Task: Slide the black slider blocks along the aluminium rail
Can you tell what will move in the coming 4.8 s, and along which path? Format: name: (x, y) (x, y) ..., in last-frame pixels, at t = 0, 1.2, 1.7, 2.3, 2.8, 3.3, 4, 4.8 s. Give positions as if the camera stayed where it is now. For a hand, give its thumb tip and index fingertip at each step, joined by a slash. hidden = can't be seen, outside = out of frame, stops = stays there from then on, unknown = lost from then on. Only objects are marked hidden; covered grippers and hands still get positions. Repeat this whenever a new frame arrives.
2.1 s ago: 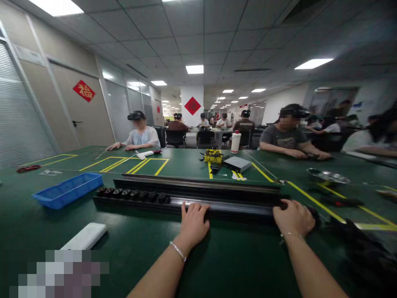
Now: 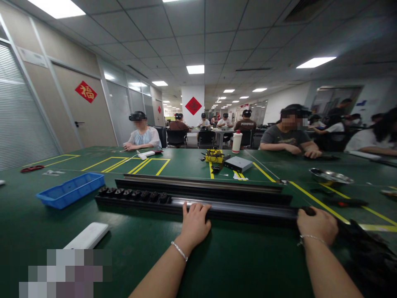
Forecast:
black slider block: (310, 212) (314, 213) (335, 220) hidden hidden hidden hidden hidden
black slider block: (164, 198) (164, 198) (164, 198) (164, 198) (164, 198) (165, 196) (171, 198) (175, 198)
left hand: (208, 220)/(211, 207) (208, 218)/(210, 209) (208, 216)/(209, 210) (205, 213)/(204, 206) (184, 198)/(174, 190) (177, 200)/(168, 192) (179, 202)/(174, 194) (181, 203)/(178, 196)
right hand: (302, 208)/(307, 208) (306, 208)/(310, 207) (327, 214)/(340, 213) (316, 210)/(317, 200) (276, 206)/(272, 202) (277, 207)/(271, 203) (277, 206)/(272, 203) (284, 206)/(285, 203)

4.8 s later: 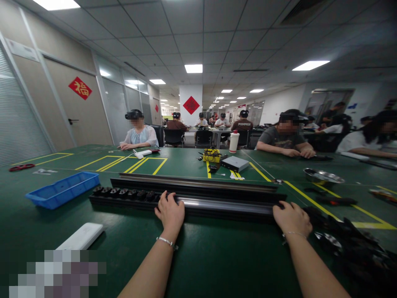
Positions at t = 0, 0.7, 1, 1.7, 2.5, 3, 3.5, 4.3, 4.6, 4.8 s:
black slider block: (172, 198) (174, 198) (175, 199) (177, 199) (178, 198) (180, 198) (182, 198) stops
left hand: (178, 202)/(174, 195) (178, 202)/(176, 194) (178, 202)/(172, 191) (178, 202)/(173, 192) (179, 201)/(176, 191) (180, 201)/(179, 192) (180, 201)/(181, 192) (183, 202)/(180, 194) (186, 202)/(181, 194) (188, 202)/(182, 194)

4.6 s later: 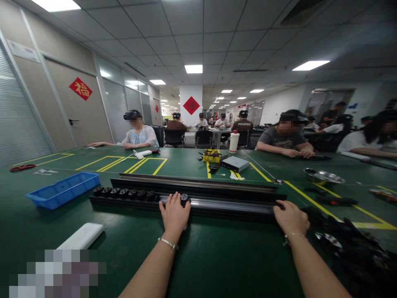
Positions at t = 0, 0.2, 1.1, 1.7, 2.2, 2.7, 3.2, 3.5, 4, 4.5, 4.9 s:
black slider block: (184, 199) (185, 198) (188, 199) (189, 199) (189, 199) (191, 199) (195, 200) stops
left hand: (186, 202)/(181, 194) (188, 202)/(182, 194) (190, 202)/(184, 194) (191, 202)/(185, 194) (192, 202)/(185, 194) (192, 203)/(188, 195) (196, 205)/(193, 196) (196, 204)/(194, 197) (196, 205)/(196, 198) stops

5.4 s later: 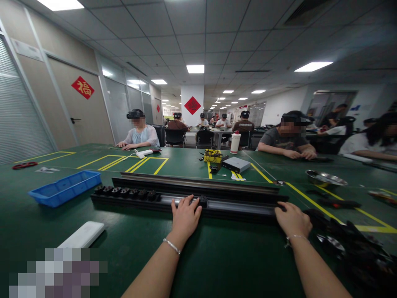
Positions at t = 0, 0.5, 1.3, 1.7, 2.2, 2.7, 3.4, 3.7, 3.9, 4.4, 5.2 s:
black slider block: (202, 201) (205, 201) (207, 201) (211, 203) (211, 201) (214, 201) (214, 201) (215, 201) (217, 201) (220, 202) (224, 201)
left hand: (199, 206)/(199, 200) (202, 209)/(202, 201) (203, 215)/(205, 204) (204, 215)/(208, 204) (203, 216)/(206, 204) (203, 216)/(208, 208) stops
right hand: (278, 207)/(278, 204) (279, 207)/(278, 203) (261, 203)/(258, 197) (219, 214)/(213, 200) (217, 224)/(208, 206) (223, 221)/(211, 207) (222, 221)/(209, 205) (221, 221)/(209, 205) (222, 220)/(212, 205) (221, 219)/(214, 206) (217, 215)/(218, 208)

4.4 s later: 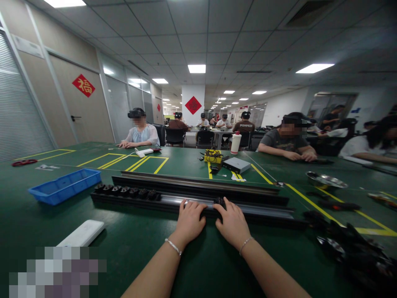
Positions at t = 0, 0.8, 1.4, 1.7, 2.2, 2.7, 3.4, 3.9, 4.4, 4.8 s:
black slider block: (220, 202) (225, 202) (227, 203) (223, 202) (228, 204) (234, 203) (238, 204) (244, 204) (246, 203) (248, 204)
right hand: (221, 219)/(214, 206) (217, 216)/(219, 208) (223, 207)/(218, 206) (224, 204)/(219, 196) (227, 205)/(225, 199) (232, 205)/(234, 196) (237, 207)/(238, 195) (243, 207)/(244, 195) (245, 207)/(244, 194) (249, 207)/(247, 195)

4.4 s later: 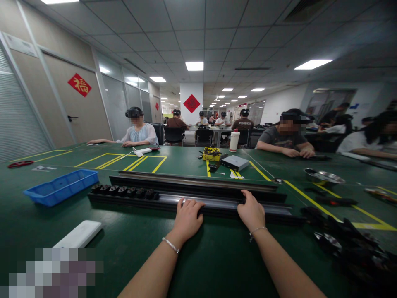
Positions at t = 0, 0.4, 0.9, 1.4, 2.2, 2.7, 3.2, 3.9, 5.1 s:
black slider block: (244, 200) (246, 201) (249, 201) (253, 201) (254, 202) (259, 203) (264, 202) (275, 203) (282, 204)
right hand: (243, 205)/(242, 192) (246, 204)/(245, 192) (251, 205)/(245, 194) (256, 206)/(249, 195) (257, 207)/(248, 197) (261, 206)/(255, 197) (262, 204)/(262, 197) (270, 204)/(277, 197) (277, 205)/(284, 198)

